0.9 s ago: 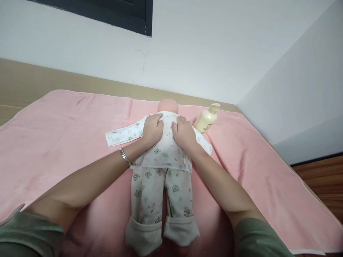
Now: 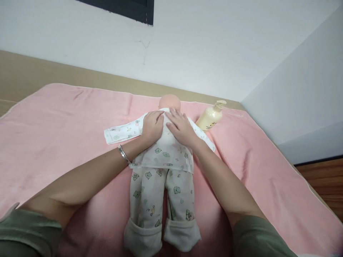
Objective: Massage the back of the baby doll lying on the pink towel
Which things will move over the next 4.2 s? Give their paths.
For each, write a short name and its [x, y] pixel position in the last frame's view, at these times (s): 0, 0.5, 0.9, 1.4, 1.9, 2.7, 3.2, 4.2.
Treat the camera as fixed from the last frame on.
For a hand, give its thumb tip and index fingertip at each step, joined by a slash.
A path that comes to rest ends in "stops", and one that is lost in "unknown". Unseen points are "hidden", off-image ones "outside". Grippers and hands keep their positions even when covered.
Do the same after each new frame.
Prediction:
left hand: [161, 114]/[166, 114] [162, 115]/[167, 115] [162, 115]/[166, 113] [162, 117]/[163, 110] [163, 116]/[163, 121] [163, 118]/[162, 122] [163, 116]/[162, 119] [166, 120]/[164, 120]
right hand: [167, 123]/[164, 113] [165, 129]/[159, 116] [166, 128]/[167, 115] [168, 120]/[172, 111] [171, 119]/[171, 120] [169, 120]/[170, 117] [167, 123]/[166, 117] [170, 115]/[175, 112]

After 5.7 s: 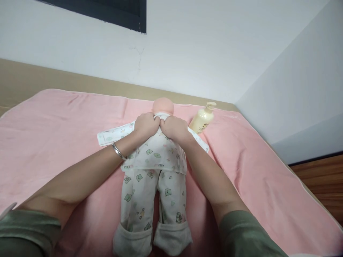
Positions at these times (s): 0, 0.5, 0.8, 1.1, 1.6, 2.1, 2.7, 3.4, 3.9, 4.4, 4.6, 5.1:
left hand: [156, 117]/[155, 122] [156, 118]/[157, 121] [156, 118]/[157, 120] [157, 120]/[156, 121] [157, 123]/[156, 124] [158, 120]/[156, 122] [157, 117]/[155, 123] [154, 115]/[153, 124] [156, 118]/[155, 124] [158, 124]/[159, 124] [156, 121]/[158, 121] unknown
right hand: [162, 118]/[163, 129] [164, 118]/[167, 122] [163, 118]/[167, 121] [163, 118]/[166, 117] [163, 122]/[165, 120] [163, 127]/[164, 127] [161, 130]/[162, 122] [160, 127]/[162, 119] [161, 123]/[167, 121] [163, 118]/[166, 117] stops

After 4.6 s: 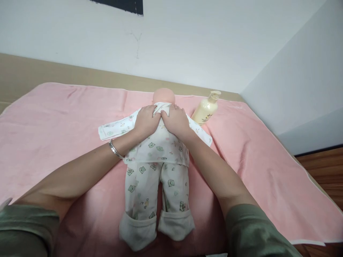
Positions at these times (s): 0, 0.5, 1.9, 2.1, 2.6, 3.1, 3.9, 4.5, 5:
right hand: [163, 110]/[168, 108] [163, 109]/[168, 109] [162, 115]/[164, 115] [163, 114]/[164, 114] [164, 111]/[165, 112] [165, 112]/[166, 111] [164, 112]/[166, 109] [165, 112]/[168, 109] [164, 113]/[170, 112]

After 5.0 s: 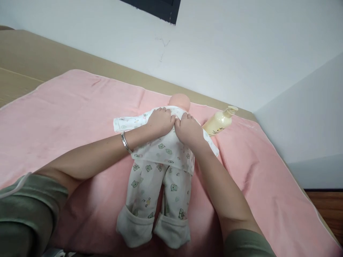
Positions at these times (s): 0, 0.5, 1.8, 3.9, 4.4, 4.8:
left hand: [172, 115]/[169, 118] [172, 115]/[171, 117] [171, 114]/[176, 111] [177, 117]/[178, 112] [227, 74]/[227, 89] unknown
right hand: [178, 118]/[183, 118] [177, 119]/[182, 119] [178, 117]/[178, 106] [267, 88]/[259, 69] [246, 89]/[252, 73] [226, 94]/[228, 89]

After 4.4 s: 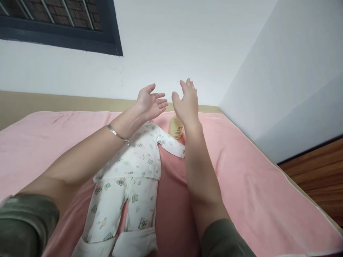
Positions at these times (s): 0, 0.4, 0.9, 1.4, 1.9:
right hand: [175, 91]/[178, 78] [166, 98]/[171, 94] [169, 105]/[170, 111] [170, 106]/[171, 111] [169, 107]/[168, 109]

